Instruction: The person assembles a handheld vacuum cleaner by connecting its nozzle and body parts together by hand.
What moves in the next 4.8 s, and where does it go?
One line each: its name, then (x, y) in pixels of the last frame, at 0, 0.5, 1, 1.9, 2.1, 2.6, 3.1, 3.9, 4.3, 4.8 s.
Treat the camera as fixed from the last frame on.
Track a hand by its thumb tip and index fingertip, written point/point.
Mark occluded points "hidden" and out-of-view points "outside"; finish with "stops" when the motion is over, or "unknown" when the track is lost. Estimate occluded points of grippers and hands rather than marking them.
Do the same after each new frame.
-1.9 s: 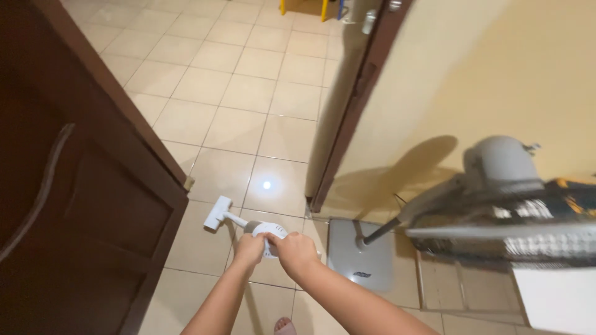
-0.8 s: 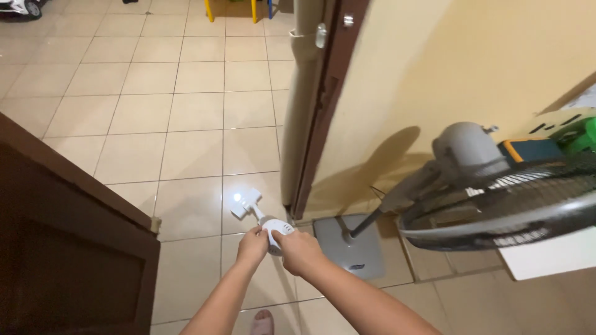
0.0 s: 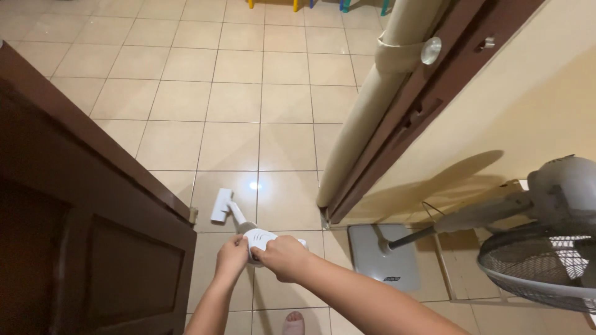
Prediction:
white stick vacuum cleaner: (257, 241) (271, 241) (356, 318) outside outside outside outside outside outside outside
left hand: (244, 238)/(241, 237) (256, 240)/(255, 237) (340, 296)/(338, 287) outside (338, 334)/(335, 318) outside outside outside outside outside
right hand: (278, 266)/(258, 251) (292, 258)/(276, 246) outside/(375, 325) outside outside outside outside outside outside outside

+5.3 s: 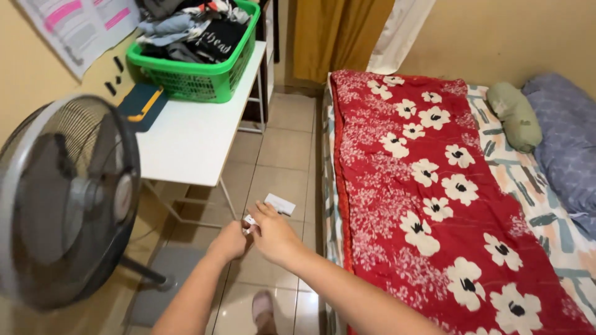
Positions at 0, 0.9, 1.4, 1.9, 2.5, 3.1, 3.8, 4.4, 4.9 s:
white stick vacuum cleaner: (251, 222) (299, 105) (303, 74) (293, 52) (290, 44) (310, 58) (319, 64) (314, 49) (328, 54)
left hand: (254, 235)/(248, 229) (289, 104)/(297, 116) (299, 77)/(300, 84) (288, 61)/(291, 66) (283, 54)/(286, 58) (303, 67)/(306, 72) (316, 71)/(317, 72) (310, 57)/(312, 61) (319, 73)/(321, 77)
right hand: (256, 227)/(250, 206) (295, 109)/(304, 107) (305, 82)/(308, 74) (292, 45)/(299, 48) (286, 35)/(295, 40) (312, 55)/(309, 50) (316, 58)/(323, 59) (312, 45)/(319, 47) (330, 57)/(334, 56)

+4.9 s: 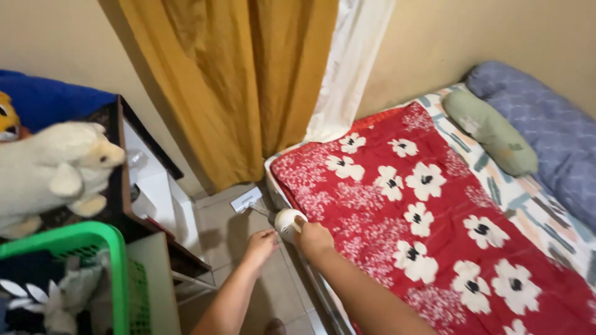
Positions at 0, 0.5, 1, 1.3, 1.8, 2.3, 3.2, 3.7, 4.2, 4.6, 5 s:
white stick vacuum cleaner: (288, 222) (318, 273) (280, 232) (267, 198) (262, 187) (285, 214) (359, 330) (299, 309) (274, 321) (278, 297) outside
left hand: (276, 231)/(279, 230) (317, 277)/(313, 273) (278, 234)/(273, 225) (261, 196)/(263, 194) (261, 193)/(261, 187) (279, 217)/(283, 212) (341, 299)/(346, 296) (279, 285)/(283, 281) (245, 284)/(249, 276) (245, 289)/(249, 279) outside/(298, 325)
right hand: (297, 232)/(297, 218) (325, 291)/(330, 274) (281, 240)/(277, 240) (257, 204)/(263, 201) (257, 199)/(266, 188) (284, 228)/(293, 211) outside/(370, 333) outside/(318, 319) outside/(280, 321) (296, 311)/(293, 303) outside

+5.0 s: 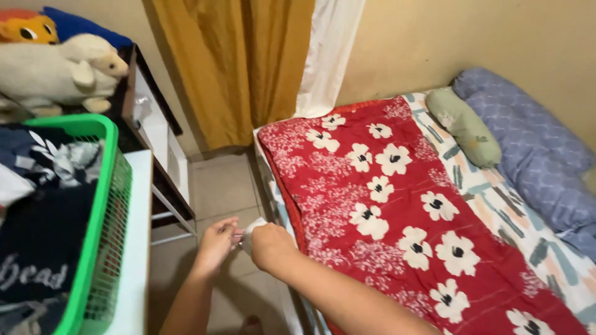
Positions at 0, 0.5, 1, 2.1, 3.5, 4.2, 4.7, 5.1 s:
white stick vacuum cleaner: (250, 234) (272, 273) (259, 286) outside (181, 326) outside outside outside
left hand: (233, 224)/(238, 220) (244, 270)/(248, 263) (220, 305)/(223, 296) outside outside outside outside outside
right hand: (263, 248)/(262, 246) (288, 300)/(281, 291) (272, 310)/(263, 275) outside (221, 321)/(187, 314) outside outside outside

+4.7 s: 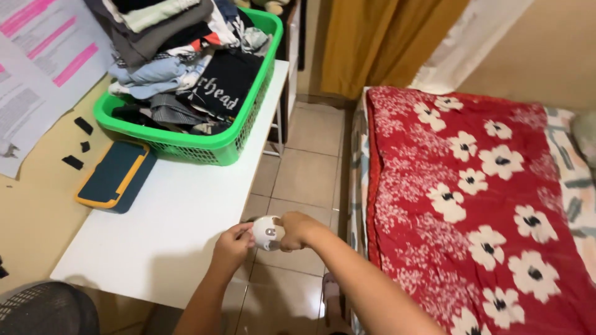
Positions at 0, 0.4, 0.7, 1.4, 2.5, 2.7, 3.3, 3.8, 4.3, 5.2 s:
white stick vacuum cleaner: (267, 233) (272, 250) (280, 262) (358, 330) (373, 278) (378, 315) outside outside outside outside
left hand: (248, 231)/(252, 226) (259, 243)/(258, 238) (275, 255)/(271, 247) (350, 315)/(348, 301) (360, 272)/(358, 262) (367, 305)/(364, 292) outside outside outside/(341, 328) outside
right hand: (288, 249)/(276, 222) (294, 268)/(283, 247) (305, 285)/(286, 255) outside (377, 307)/(385, 283) outside/(392, 326) outside outside outside outside

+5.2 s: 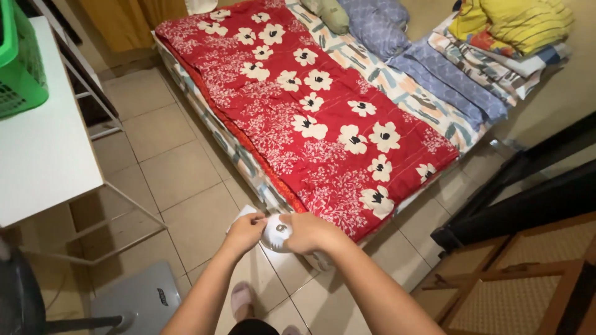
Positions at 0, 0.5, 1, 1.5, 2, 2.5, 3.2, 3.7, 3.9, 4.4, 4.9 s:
white stick vacuum cleaner: (277, 232) (250, 241) (201, 242) (176, 248) (184, 288) outside outside outside outside outside outside
left hand: (265, 220)/(263, 217) (245, 239)/(241, 233) (197, 248)/(197, 240) (176, 251)/(173, 242) (189, 269)/(190, 262) outside outside outside outside outside outside
right hand: (285, 245)/(285, 219) (239, 259)/(253, 227) (187, 264)/(202, 228) (154, 272)/(180, 240) (164, 320)/(185, 289) outside outside outside outside outside outside

